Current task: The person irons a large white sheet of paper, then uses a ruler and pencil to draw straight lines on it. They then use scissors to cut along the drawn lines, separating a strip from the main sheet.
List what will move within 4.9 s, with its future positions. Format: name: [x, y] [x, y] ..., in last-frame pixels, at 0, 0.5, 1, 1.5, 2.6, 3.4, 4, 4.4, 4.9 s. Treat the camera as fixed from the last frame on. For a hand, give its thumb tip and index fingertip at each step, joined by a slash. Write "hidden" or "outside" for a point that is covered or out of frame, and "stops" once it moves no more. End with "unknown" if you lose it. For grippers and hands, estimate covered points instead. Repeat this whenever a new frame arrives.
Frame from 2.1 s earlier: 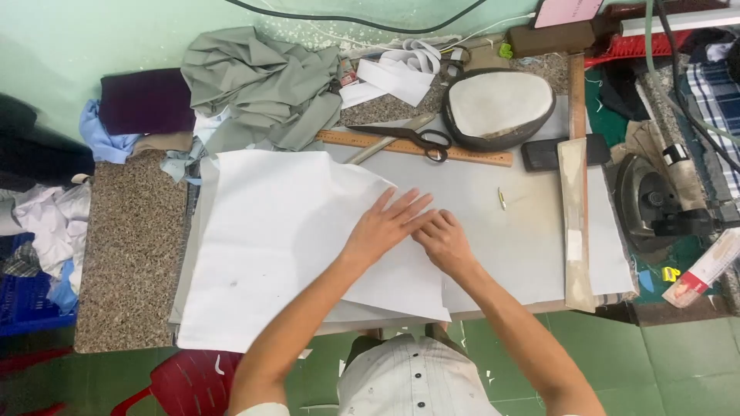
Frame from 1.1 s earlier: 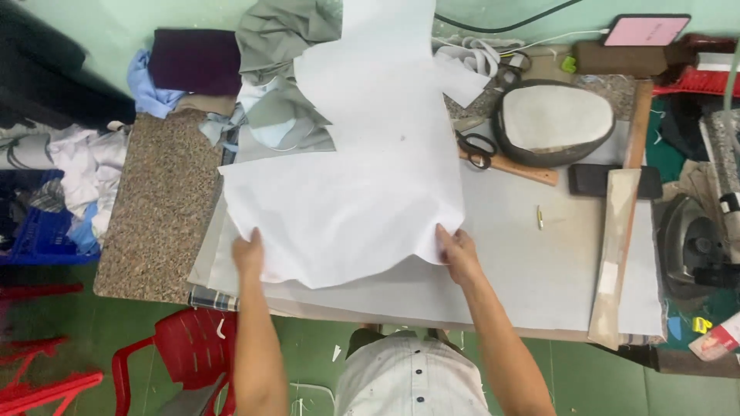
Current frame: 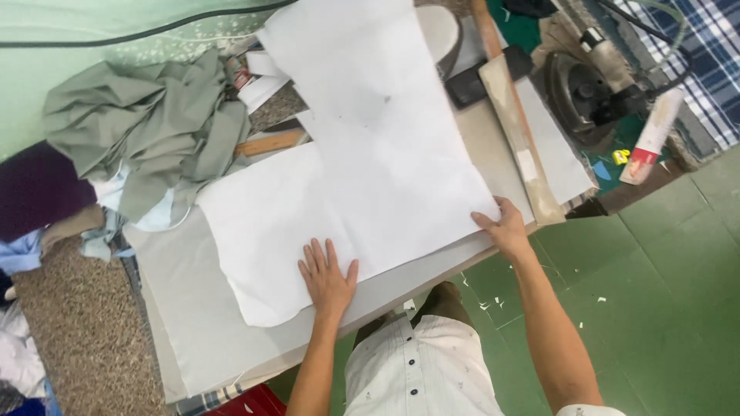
steam iron: [587, 95] [587, 95] [596, 84] [381, 226] [367, 244] [400, 234] [413, 242] [401, 251] [376, 267]
left hand: [356, 263]/[328, 241] [386, 272]/[372, 264] [365, 325]/[363, 317] [312, 319]/[312, 315] [524, 296]/[508, 276] [381, 267]/[372, 266] [370, 277]/[369, 280] [354, 288]/[356, 291] [310, 308]/[312, 310]
right hand: [473, 212]/[491, 200] [596, 114]/[630, 77] [597, 58]/[607, 53] [358, 236]/[354, 210] [345, 271]/[348, 243] [380, 256]/[381, 232] [399, 265]/[401, 241] [387, 276]/[388, 252] [360, 293]/[360, 268]

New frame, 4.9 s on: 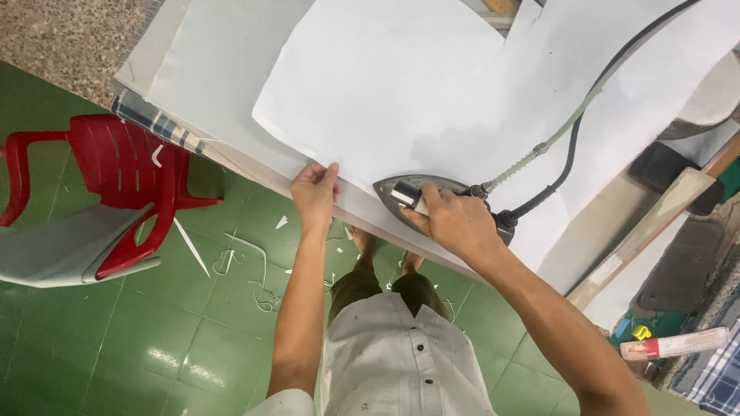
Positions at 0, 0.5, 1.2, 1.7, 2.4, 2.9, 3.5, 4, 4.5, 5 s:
steam iron: [434, 208] [395, 186] [320, 140] [317, 152] [476, 228] [373, 150] [369, 105] [501, 242] [702, 281] [694, 274]
left hand: [334, 167]/[334, 171] [292, 141]/[295, 150] [234, 142]/[237, 141] [205, 126]/[202, 104] [334, 127]/[330, 87] [170, 67]/[188, 31] [290, 58]/[296, 14] [362, 103]/[362, 60] [532, 242]/[540, 207] [563, 232]/[565, 193]
right hand: [410, 215]/[428, 195] [364, 191]/[387, 174] [274, 133]/[306, 125] [271, 147]/[301, 132] [466, 216]/[489, 214] [333, 136]/[363, 130] [340, 68]/[364, 82] [519, 210]/[528, 232] outside [674, 301]/outside

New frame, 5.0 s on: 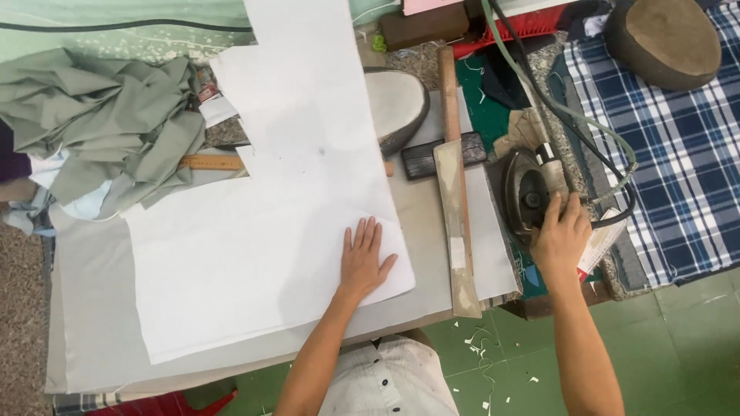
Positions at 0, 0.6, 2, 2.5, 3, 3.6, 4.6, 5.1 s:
large white sheet: [283, 202] [283, 202] [235, 250] [248, 258] [282, 225] stops
cardboard collar template: [456, 229] [452, 194] [281, 290] [278, 292] [276, 293] [232, 320] [245, 319] [247, 323]
short yellow pencil: hidden hidden [378, 210] [408, 213] [370, 276] [375, 279] [323, 301] [326, 304]
left hand: [396, 255]/[381, 226] [279, 295]/[263, 270] [274, 306]/[263, 283] [272, 226]/[255, 212] [333, 284]/[336, 258] [255, 339]/[247, 314] [231, 345]/[213, 323] [172, 361]/[153, 350]
right hand: [534, 231]/[560, 196] [460, 223]/[468, 210] [346, 223]/[342, 213] [411, 215]/[416, 213] [367, 288]/[376, 263] [372, 292]/[384, 267] [320, 318]/[328, 285] [327, 317]/[328, 286]

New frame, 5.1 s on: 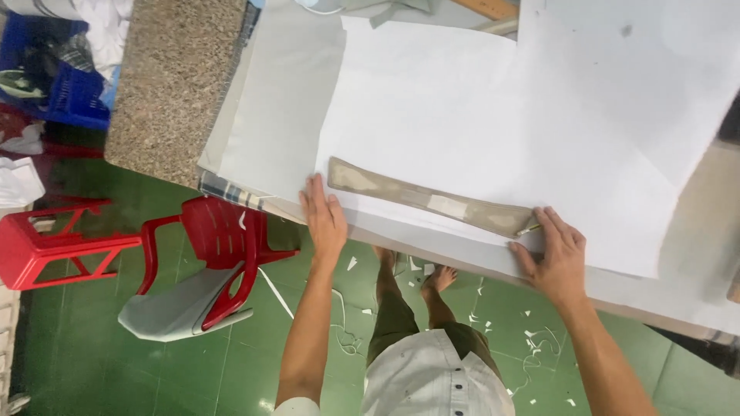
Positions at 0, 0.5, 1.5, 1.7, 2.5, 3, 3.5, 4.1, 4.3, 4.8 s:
short yellow pencil: [528, 229] [535, 228] [535, 228] [534, 229] [534, 228] [536, 230] [574, 241] [544, 231] [541, 210] [458, 187]
left hand: [332, 196]/[319, 175] [340, 204]/[329, 182] [386, 212]/[358, 192] [360, 201]/[333, 184] [366, 199]/[335, 181] [368, 200]/[338, 182] [513, 259]/[504, 222] [511, 254]/[506, 218] [513, 253]/[507, 217] [508, 250]/[498, 223]
right hand: [510, 242]/[537, 211] [514, 242]/[541, 213] [516, 246]/[544, 211] [514, 245]/[541, 211] [512, 243]/[541, 212] [515, 244]/[545, 214] [555, 246]/[561, 235] [537, 234]/[536, 232] [534, 214]/[538, 211] [460, 191]/[458, 187]

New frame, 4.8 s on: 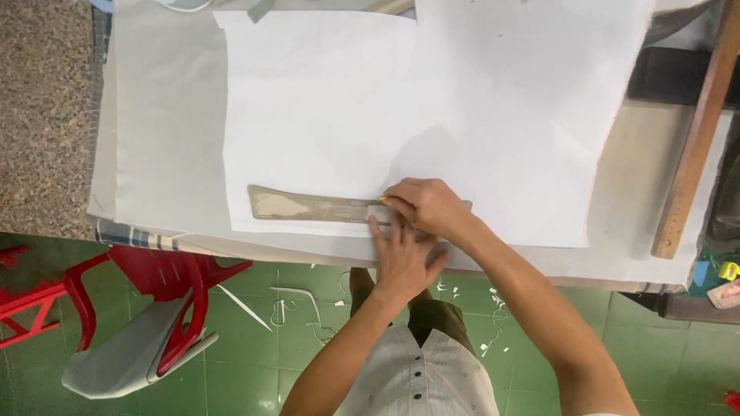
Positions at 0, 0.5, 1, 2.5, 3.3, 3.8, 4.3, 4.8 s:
short yellow pencil: [385, 200] [527, 204] hidden [685, 218] [310, 229] [277, 197] [244, 227] [237, 225]
long wooden ruler: [702, 125] [702, 125] [702, 125] outside [80, 218] [110, 207] stops
left hand: [449, 251]/[436, 223] [439, 250]/[441, 224] [383, 213]/[441, 220] [479, 258]/[513, 247] [184, 220]/[190, 208] [196, 216]/[201, 206] stops
right hand: [390, 201]/[388, 196] [540, 211]/[526, 210] [348, 238]/[348, 238] [696, 223]/[688, 231] [312, 238]/[306, 231] [260, 212]/[276, 200] [247, 237]/[245, 228] [243, 235]/[239, 227]

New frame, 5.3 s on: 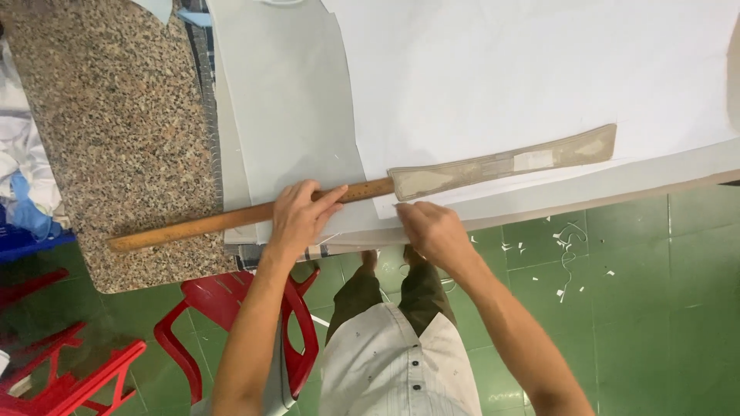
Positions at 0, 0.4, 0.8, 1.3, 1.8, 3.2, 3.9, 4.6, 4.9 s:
cardboard collar template: [506, 164] [497, 169] [502, 166] [489, 168] [491, 167] [475, 172] stops
short yellow pencil: [397, 206] [607, 72] [602, 70] [602, 70] [602, 70] [571, 128] [524, 141] [381, 199] [379, 192]
long wooden ruler: [254, 215] [235, 184] stops
left hand: [339, 205]/[347, 191] [454, 216]/[442, 193] [489, 204]/[451, 177] [480, 202]/[440, 179] [483, 200]/[442, 178] [477, 200]/[443, 179] [466, 177]/[413, 177] stops
right hand: [408, 216]/[399, 212] [568, 143]/[592, 90] [568, 153]/[590, 77] [559, 153]/[590, 77] [560, 151]/[591, 75] [561, 165]/[567, 139] [530, 145]/[530, 142] [377, 192]/[380, 192] [374, 183]/[382, 186]

